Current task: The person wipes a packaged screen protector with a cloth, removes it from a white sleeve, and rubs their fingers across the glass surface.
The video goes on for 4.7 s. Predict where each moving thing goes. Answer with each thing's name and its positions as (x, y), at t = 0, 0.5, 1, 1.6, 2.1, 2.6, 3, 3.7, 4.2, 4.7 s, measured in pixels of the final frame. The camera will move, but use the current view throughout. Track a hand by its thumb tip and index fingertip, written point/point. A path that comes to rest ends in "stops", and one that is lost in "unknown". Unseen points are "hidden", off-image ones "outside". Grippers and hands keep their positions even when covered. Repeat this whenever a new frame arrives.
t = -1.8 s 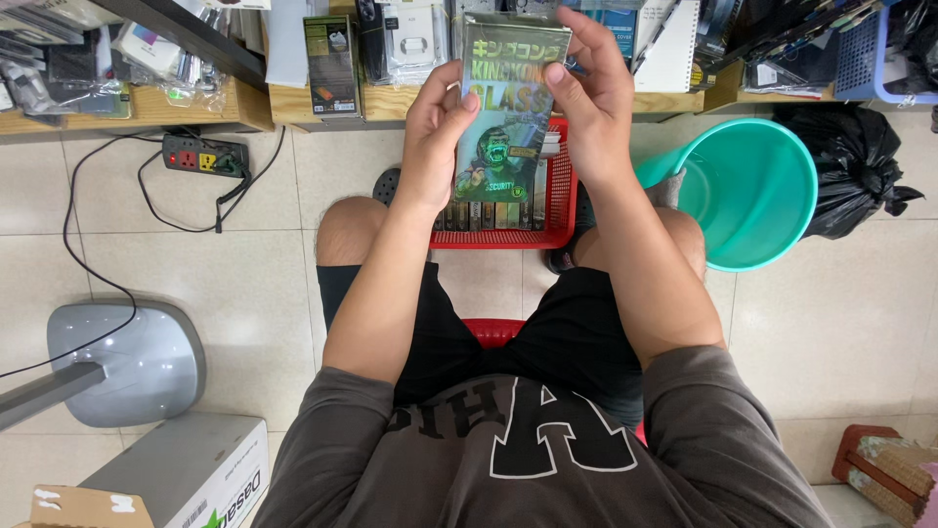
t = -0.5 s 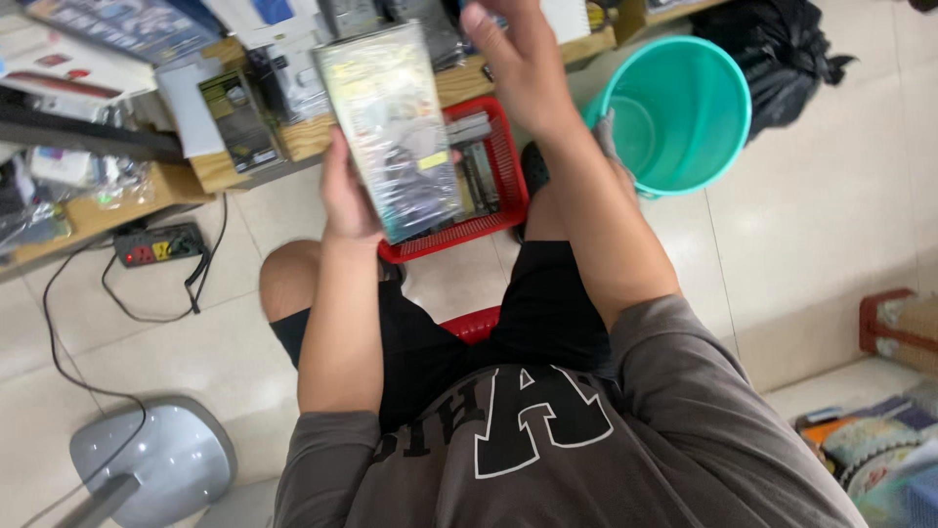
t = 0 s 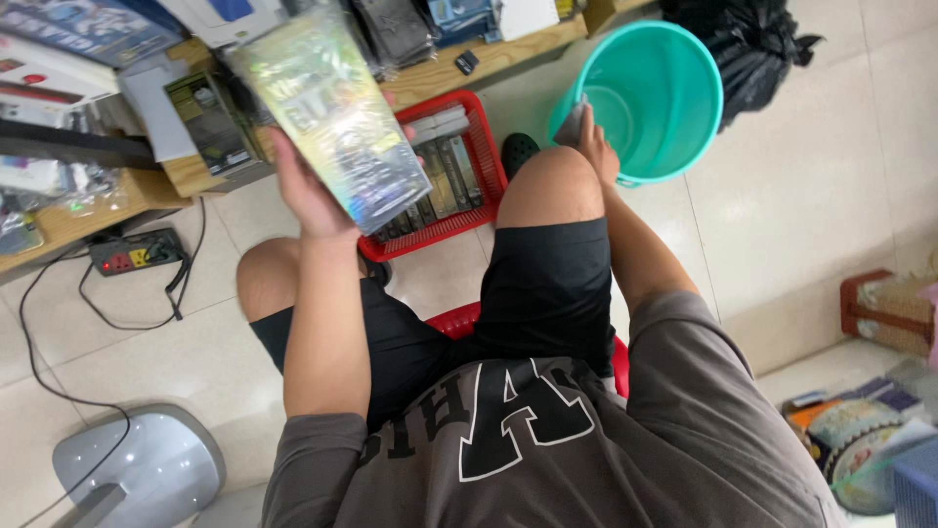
green holographic screen protector box: (333, 117) (320, 125) (286, 139) (313, 122) (354, 124) (318, 96) (313, 91) (316, 76) (328, 72) (271, 103)
gray cleaning cloth: (572, 125) (598, 52) (390, 89) (426, 109) (392, 133) (326, 168) (315, 186) (310, 146) (337, 129) (321, 211)
left hand: (277, 136)/(344, 74) (256, 136)/(334, 76) (215, 149)/(280, 80) (275, 122)/(308, 76) (330, 122)/(343, 74) (293, 121)/(359, 99) (265, 129)/(338, 90) (343, 143)/(317, 87) (358, 147)/(315, 102) (276, 144)/(249, 87)
right hand: (571, 142)/(589, 105) (640, 54)/(627, 37) (443, 59)/(395, 58) (435, 63)/(471, 92) (410, 90)/(397, 68) (327, 198)/(297, 103) (312, 227)/(297, 133) (315, 126)/(324, 7) (338, 100)/(345, 15) (320, 208)/(308, 130)

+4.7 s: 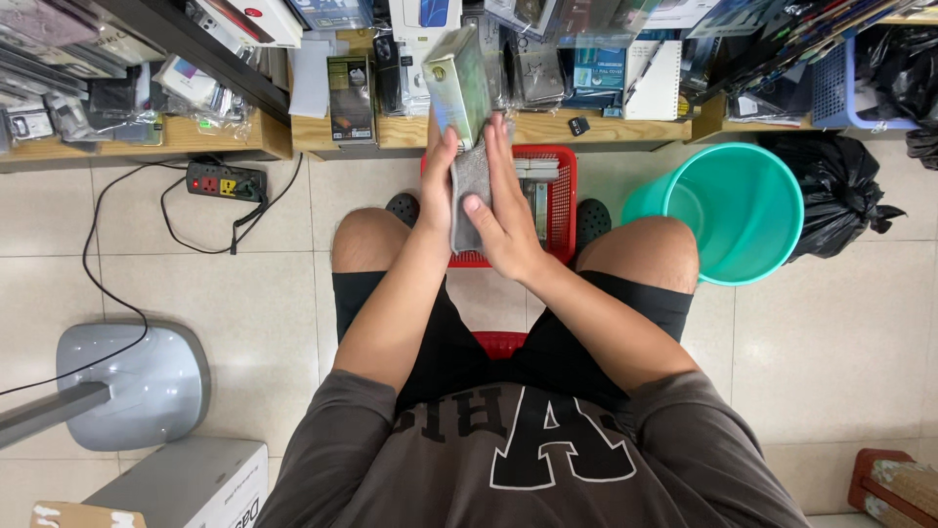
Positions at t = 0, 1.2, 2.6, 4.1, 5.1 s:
green holographic screen protector box: (459, 100) (478, 132) (477, 139) (479, 174) (386, 122)
gray cleaning cloth: (469, 198) (520, 161) (504, 171) (487, 156) (461, 206)
left hand: (453, 133)/(442, 82) (435, 123)/(470, 93) (463, 148)/(503, 128) (455, 147)/(495, 128) (310, 156)/(365, 84)
right hand: (470, 196)/(489, 130) (521, 137)/(542, 75) (513, 154)/(533, 82) (497, 154)/(496, 88) (468, 211)/(478, 150)

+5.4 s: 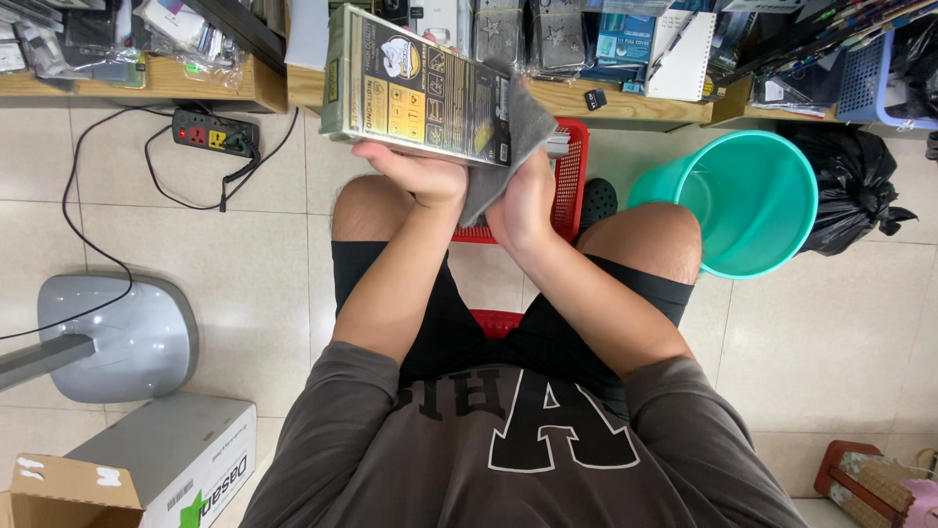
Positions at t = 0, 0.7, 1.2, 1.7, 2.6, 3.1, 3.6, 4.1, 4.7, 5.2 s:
green holographic screen protector box: (421, 91) (516, 106) (517, 128) (514, 137) (494, 75) (474, 75) (466, 94) (475, 109) (461, 106) (475, 86)
gray cleaning cloth: (510, 144) (584, 111) (550, 150) (553, 139) (557, 128) (572, 111) (800, 200) (664, 203) (684, 203) (684, 203)
left hand: (360, 151)/(363, 60) (496, 177)/(501, 58) (527, 167)/(532, 60) (539, 171)/(534, 66) (536, 109)/(478, 27) (505, 76)/(427, 10) (467, 70)/(437, 30) (476, 86)/(439, 43) (388, 59)/(456, 53) (500, 124)/(429, 47)
right hand: (533, 114)/(542, 67) (613, 102)/(607, 32) (559, 202)/(540, 139) (572, 171)/(544, 132) (577, 108)/(550, 71) (639, 87)/(605, 78) (912, 232)/(865, 169) (634, 228)/(654, 204) (746, 187)/(750, 174) (505, 144)/(516, 105)

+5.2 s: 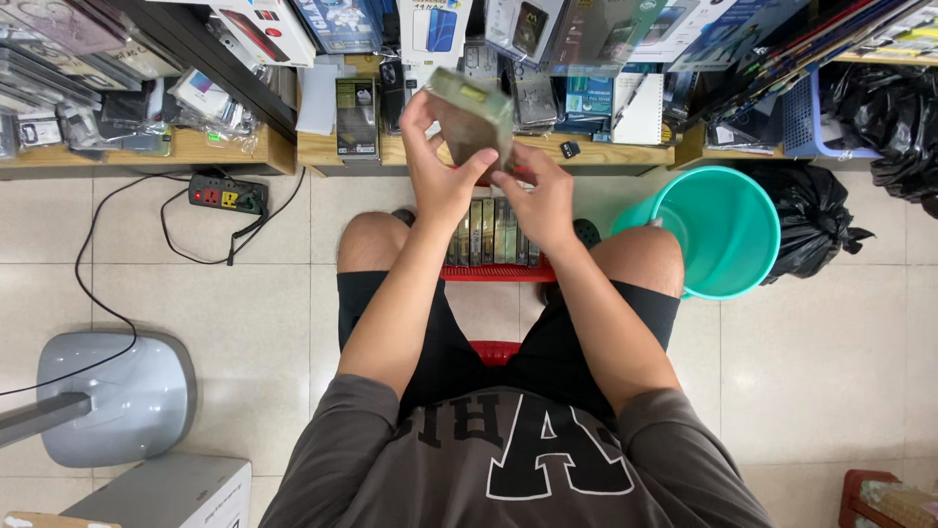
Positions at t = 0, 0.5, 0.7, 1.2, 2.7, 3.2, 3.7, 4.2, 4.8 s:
green holographic screen protector box: (469, 125) (498, 134) (516, 149) (518, 153) (523, 156) (515, 152) (491, 131) (501, 123) (448, 84)
stack of screen protectors in white sleeves: hidden hidden hidden hidden (528, 157) (517, 150) (496, 119) (509, 135) (520, 151)
left hand: (491, 149)/(430, 95) (522, 164)/(472, 98) (523, 186)/(504, 116) (513, 186)/(515, 116) (526, 182)/(514, 126) (516, 193)/(502, 107) (505, 160)/(464, 84) (491, 159)/(504, 90) (492, 131)/(561, 104)
right hand: (496, 174)/(504, 141) (546, 161)/(546, 134) (546, 149)/(543, 129) (545, 168)/(547, 137) (565, 153)/(564, 131) (566, 154)/(566, 120) (517, 168)/(523, 153) (523, 149)/(537, 117) (517, 141)/(520, 125)

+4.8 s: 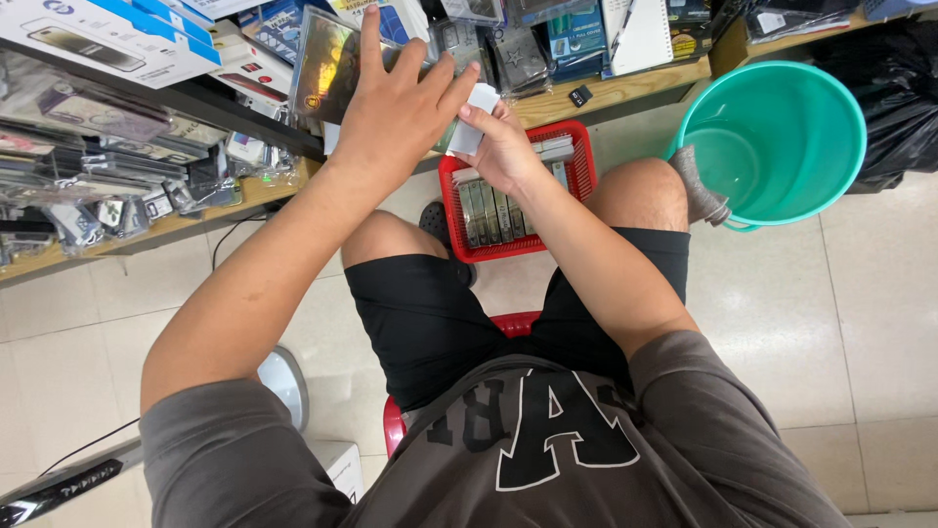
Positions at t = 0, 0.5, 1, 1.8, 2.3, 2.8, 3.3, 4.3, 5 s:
green holographic screen protector box: (359, 81) (326, 116) (338, 120) (362, 120) (369, 137) (364, 142) (362, 146) (368, 102) (479, 196)
stack of screen protectors in white sleeves: (472, 120) (458, 118) (509, 83) (432, 207) (408, 223) (404, 226) (407, 222) (532, 82) (523, 108)
left hand: (424, 110)/(474, 63) (373, 155)/(386, 73) (343, 137)/(300, 88) (391, 141)/(352, 95) (402, 155)/(378, 121) (401, 161)/(377, 130) (399, 163)/(385, 134) (412, 125)/(329, 96) (476, 139)/(442, 148)
right hand: (461, 111)/(468, 94) (461, 117)/(465, 94) (540, 65)/(555, 45) (465, 198)/(454, 182) (431, 219)/(424, 202) (429, 224)/(424, 210) (434, 216)/(436, 211) (552, 88)/(551, 56) (539, 106)/(537, 86)

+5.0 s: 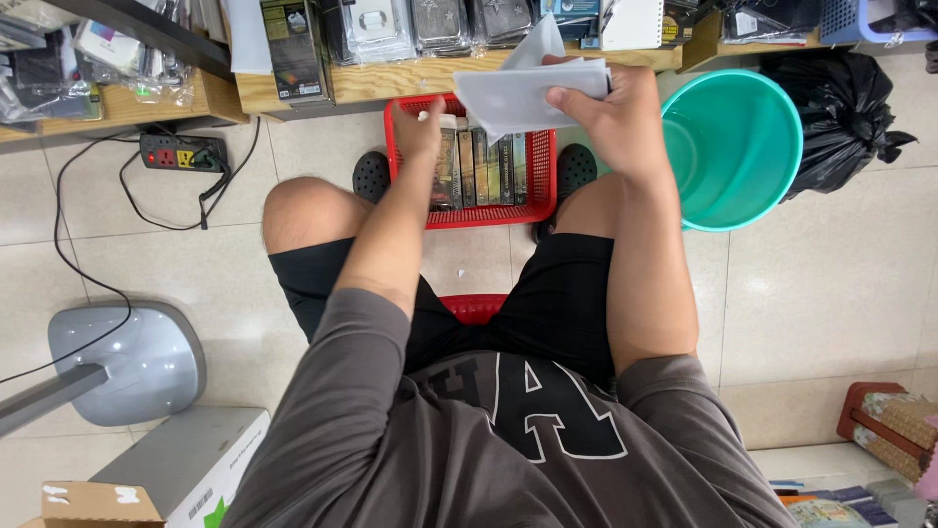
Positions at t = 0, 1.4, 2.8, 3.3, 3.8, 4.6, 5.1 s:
green holographic screen protector box: (437, 164) (407, 195) stops
stack of screen protectors in white sleeves: (529, 92) (438, 82) (379, 87) (417, 63) (442, 54) (433, 51) (448, 36)
left hand: (443, 99)/(398, 99) (421, 68)/(428, 35) (346, 58)/outside (390, 63)/(395, 14) (403, 59)/(410, 32) (383, 49)/(388, 20) (370, 42)/(388, 8)
right hand: (549, 95)/(549, 68) (453, 104)/(442, 86) (426, 155)/(433, 72) (440, 106)/(449, 66) (470, 79)/(476, 64) (468, 83)/(465, 63) (495, 61)/(499, 36)

